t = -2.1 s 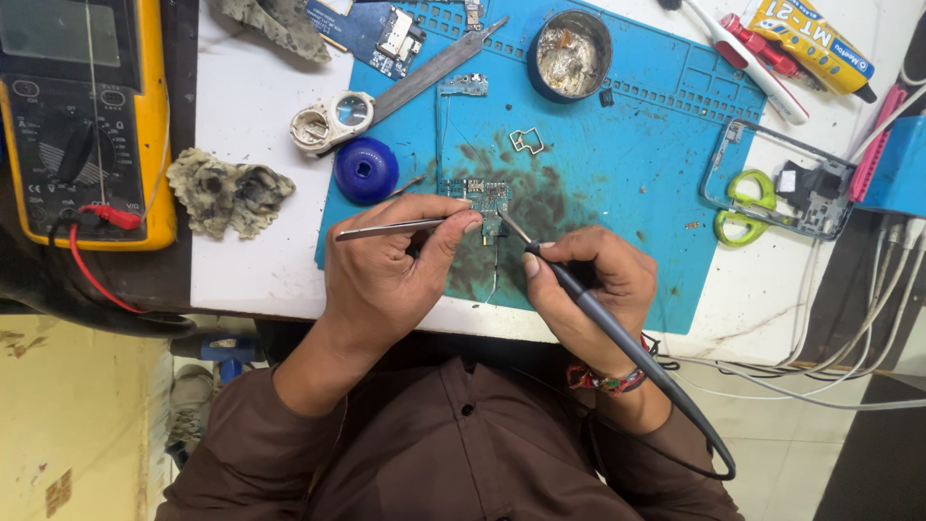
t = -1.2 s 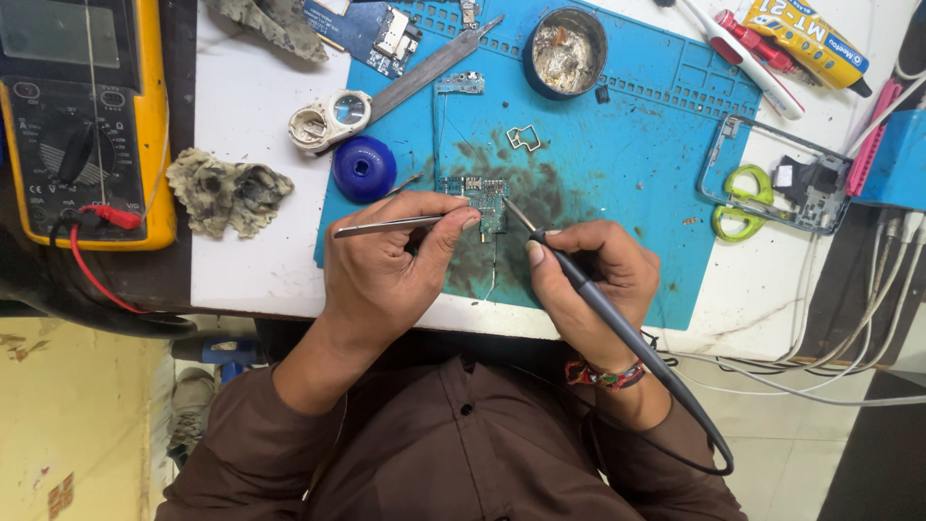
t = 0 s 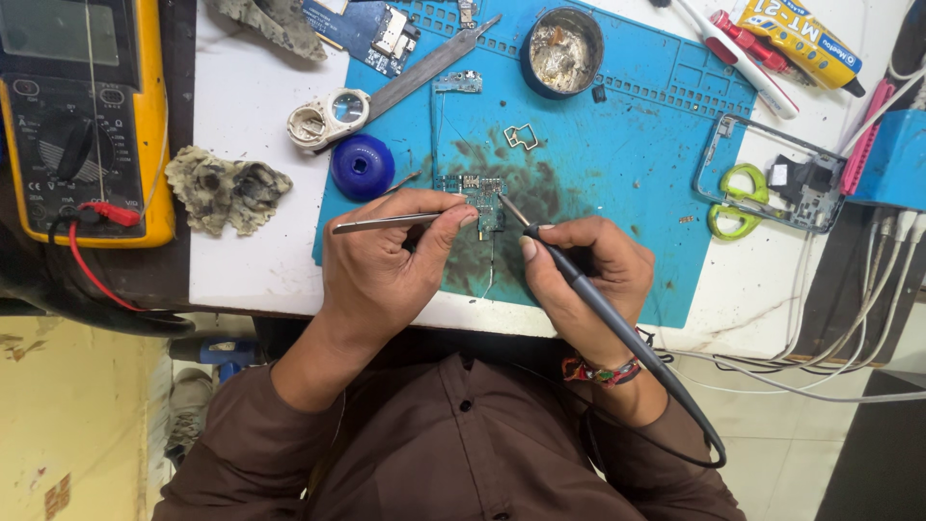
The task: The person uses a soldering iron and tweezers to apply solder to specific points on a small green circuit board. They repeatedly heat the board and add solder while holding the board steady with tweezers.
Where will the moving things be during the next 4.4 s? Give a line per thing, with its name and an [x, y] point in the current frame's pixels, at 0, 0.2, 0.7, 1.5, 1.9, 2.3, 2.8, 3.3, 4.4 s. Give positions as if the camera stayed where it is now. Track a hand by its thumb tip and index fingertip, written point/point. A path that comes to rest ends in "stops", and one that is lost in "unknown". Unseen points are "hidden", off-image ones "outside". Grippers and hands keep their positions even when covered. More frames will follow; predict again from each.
grey soldering iron: [592, 297] [593, 296] [596, 296] [602, 294] [600, 313] [599, 312] [598, 313] [604, 297] [562, 270]
right hand: [530, 241]/[549, 235] [534, 240]/[550, 234] [535, 237]/[555, 234] [551, 242]/[566, 225] [540, 257]/[560, 257] [536, 253]/[557, 253] [538, 256]/[555, 258] [550, 241]/[560, 214] [524, 231]/[539, 182]

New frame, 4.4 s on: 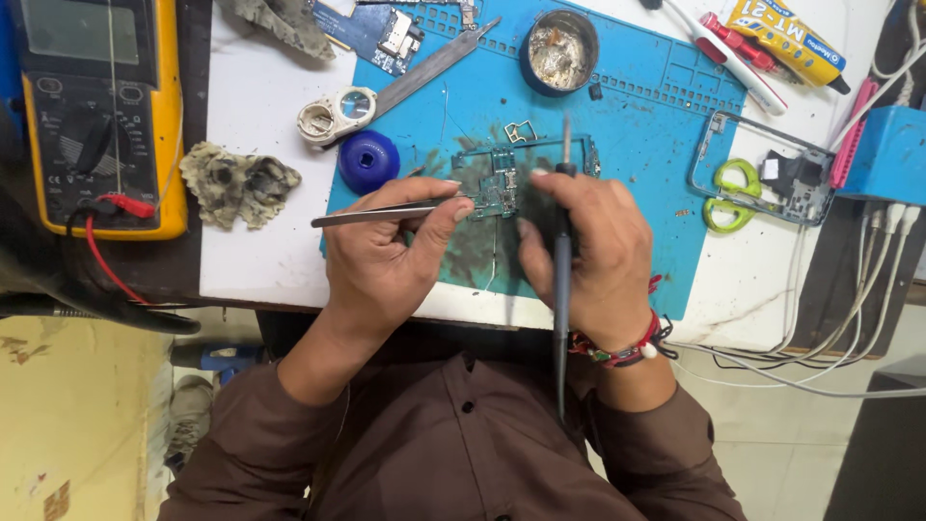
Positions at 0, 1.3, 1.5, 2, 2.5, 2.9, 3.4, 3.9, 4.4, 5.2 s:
grey soldering iron: [563, 260] [570, 310] [571, 311] [572, 312] [571, 311] [582, 303] [586, 250] [613, 255] [658, 265] [567, 324]
metal tweezers: [391, 211] [397, 209] [398, 208] [398, 208] [399, 208] [379, 203] [403, 229] [533, 35] [457, 71] [398, 253]
left hand: [460, 206]/[448, 188] [462, 194]/[451, 193] [462, 194]/[453, 192] [463, 195]/[452, 191] [463, 193]/[455, 192] [452, 196]/[434, 177] [477, 202]/[475, 172] [571, 59]/[565, 50] [530, 98]/[519, 86] [454, 232]/[449, 222]
right hand: [526, 224]/[539, 174] [511, 259]/[528, 252] [511, 259]/[528, 252] [512, 260]/[529, 254] [512, 259]/[528, 251] [528, 251]/[543, 236] [543, 209]/[583, 149] [560, 208]/[615, 165] [639, 218]/[679, 164] [509, 272]/[529, 263]

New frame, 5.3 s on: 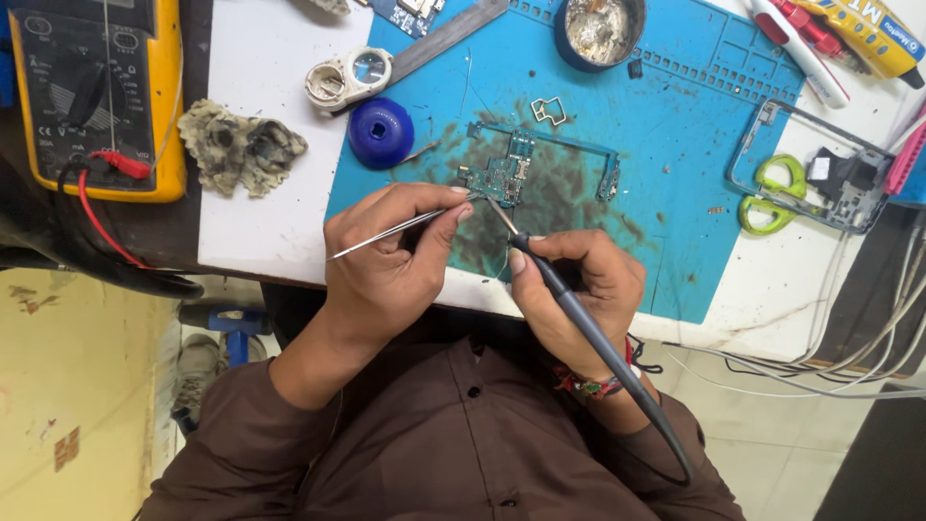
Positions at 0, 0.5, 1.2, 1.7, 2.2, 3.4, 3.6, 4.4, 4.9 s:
grey soldering iron: [576, 313] [573, 308] [573, 312] [595, 302] [561, 241] [574, 296] [573, 296] [592, 291] [559, 277]
metal tweezers: [401, 227] [395, 224] [395, 223] [395, 221] [379, 203] [392, 200] [391, 199] [391, 197] [359, 193]
left hand: [464, 206]/[459, 195] [460, 203]/[452, 193] [461, 200]/[453, 190] [461, 200]/[453, 189] [448, 188]/[438, 173] [459, 180]/[450, 172] [459, 182]/[450, 174] [459, 179]/[450, 171] [437, 177]/[427, 166]
right hand: [519, 254]/[541, 246] [516, 251]/[535, 241] [513, 256]/[532, 246] [541, 249]/[550, 228] [508, 210]/[567, 139] [516, 236]/[534, 229] [516, 235]/[535, 230] [535, 227]/[551, 207] [524, 229]/[566, 181]

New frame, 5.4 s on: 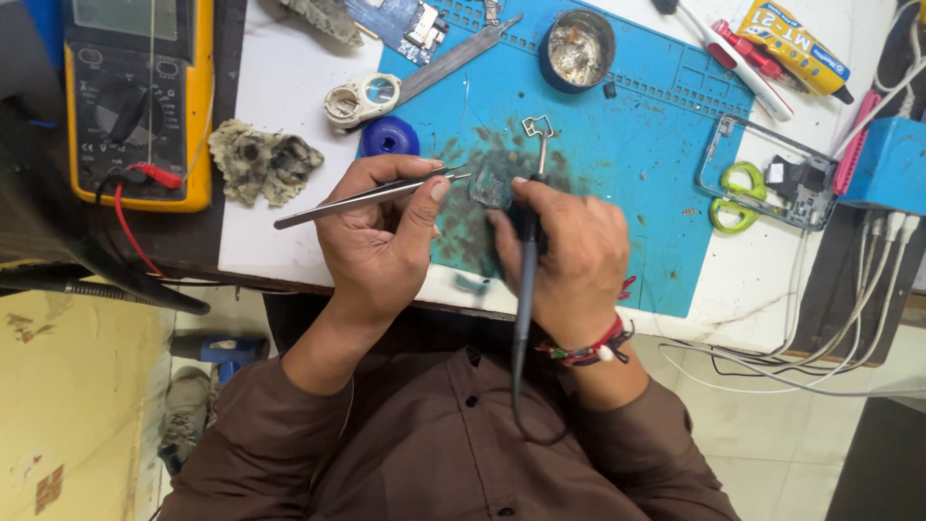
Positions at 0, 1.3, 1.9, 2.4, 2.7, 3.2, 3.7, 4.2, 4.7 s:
grey soldering iron: [528, 268] [601, 266] [601, 268] [600, 267] [599, 266] [599, 262] [601, 268] stops
metal tweezers: [370, 198] [433, 187] stops
left hand: [440, 187]/[427, 169] [493, 176]/[486, 169] stops
right hand: [496, 218]/[519, 184] [544, 216]/[559, 206] [547, 219]/[562, 209] [546, 219]/[562, 209] [544, 217]/[559, 207] [544, 216]/[559, 204] [548, 220]/[563, 211] [547, 219]/[562, 209] [541, 224]/[556, 211]

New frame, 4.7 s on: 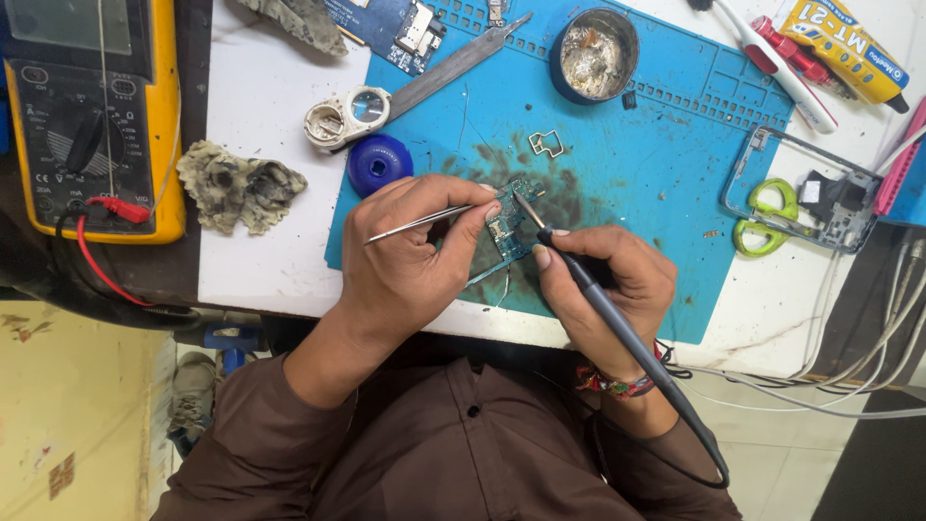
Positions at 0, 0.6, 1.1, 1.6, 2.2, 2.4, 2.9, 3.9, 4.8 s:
grey soldering iron: [605, 305] [601, 302] [572, 299] [560, 325] [566, 299] [535, 281] [605, 336] stops
metal tweezers: [425, 220] [422, 219] [399, 201] [345, 205] [366, 206] [365, 211] [421, 225] stops
small green circuit board: [505, 221] [505, 221] [505, 221] [568, 224] [513, 220] [489, 203] stops
left hand: [493, 202]/[483, 199] [492, 202]/[483, 198] [470, 188]/[456, 171] [421, 184]/[399, 164] [447, 191]/[432, 174] [448, 196]/[433, 179] [490, 225]/[482, 215] [487, 225]/[477, 222] [485, 225]/[475, 222]
right hand: [545, 249]/[562, 237] [542, 245]/[558, 234] [545, 255]/[553, 214] [524, 253]/[544, 237] [527, 247]/[553, 203] [494, 240]/[520, 192] [550, 274]/[569, 267] [541, 280]/[557, 279] [542, 284]/[557, 281]

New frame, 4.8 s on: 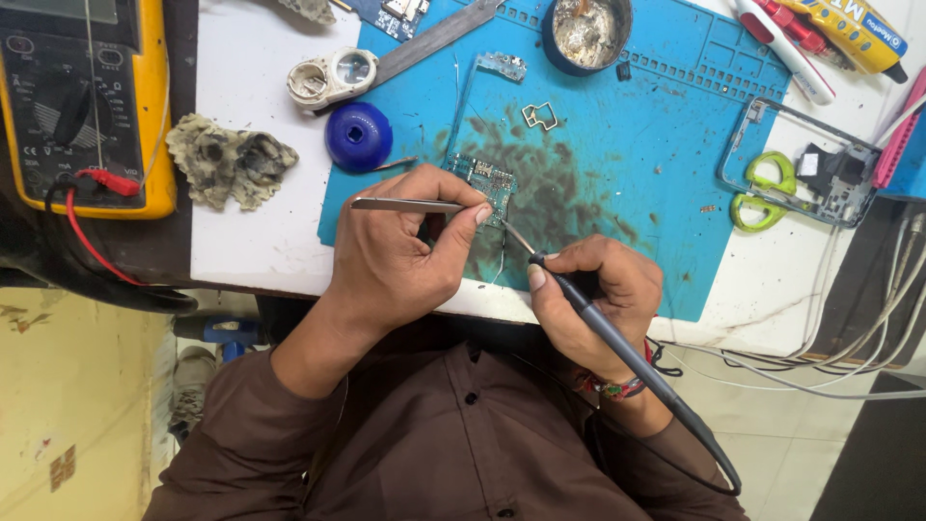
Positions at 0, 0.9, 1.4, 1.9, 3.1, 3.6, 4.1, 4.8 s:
grey soldering iron: [600, 323] [605, 321] [601, 321] [606, 320] [602, 309] [554, 278] [530, 271] [590, 314]
metal tweezers: [415, 205] [416, 204] [416, 205] [415, 204] [408, 204] [367, 202] [360, 205] [395, 213]
left hand: [481, 207]/[471, 203] [481, 207]/[471, 200] [484, 206]/[472, 203] [481, 205]/[471, 202] [479, 205]/[469, 201] [450, 196]/[438, 188] [447, 196]/[431, 187] [470, 201]/[454, 201]
right hand: [540, 268]/[555, 265] [546, 262]/[562, 263] [538, 268]/[556, 264] [545, 262]/[561, 264] [544, 252]/[564, 239] [512, 261]/[545, 186] [477, 219]/[524, 165] [529, 260]/[545, 250]

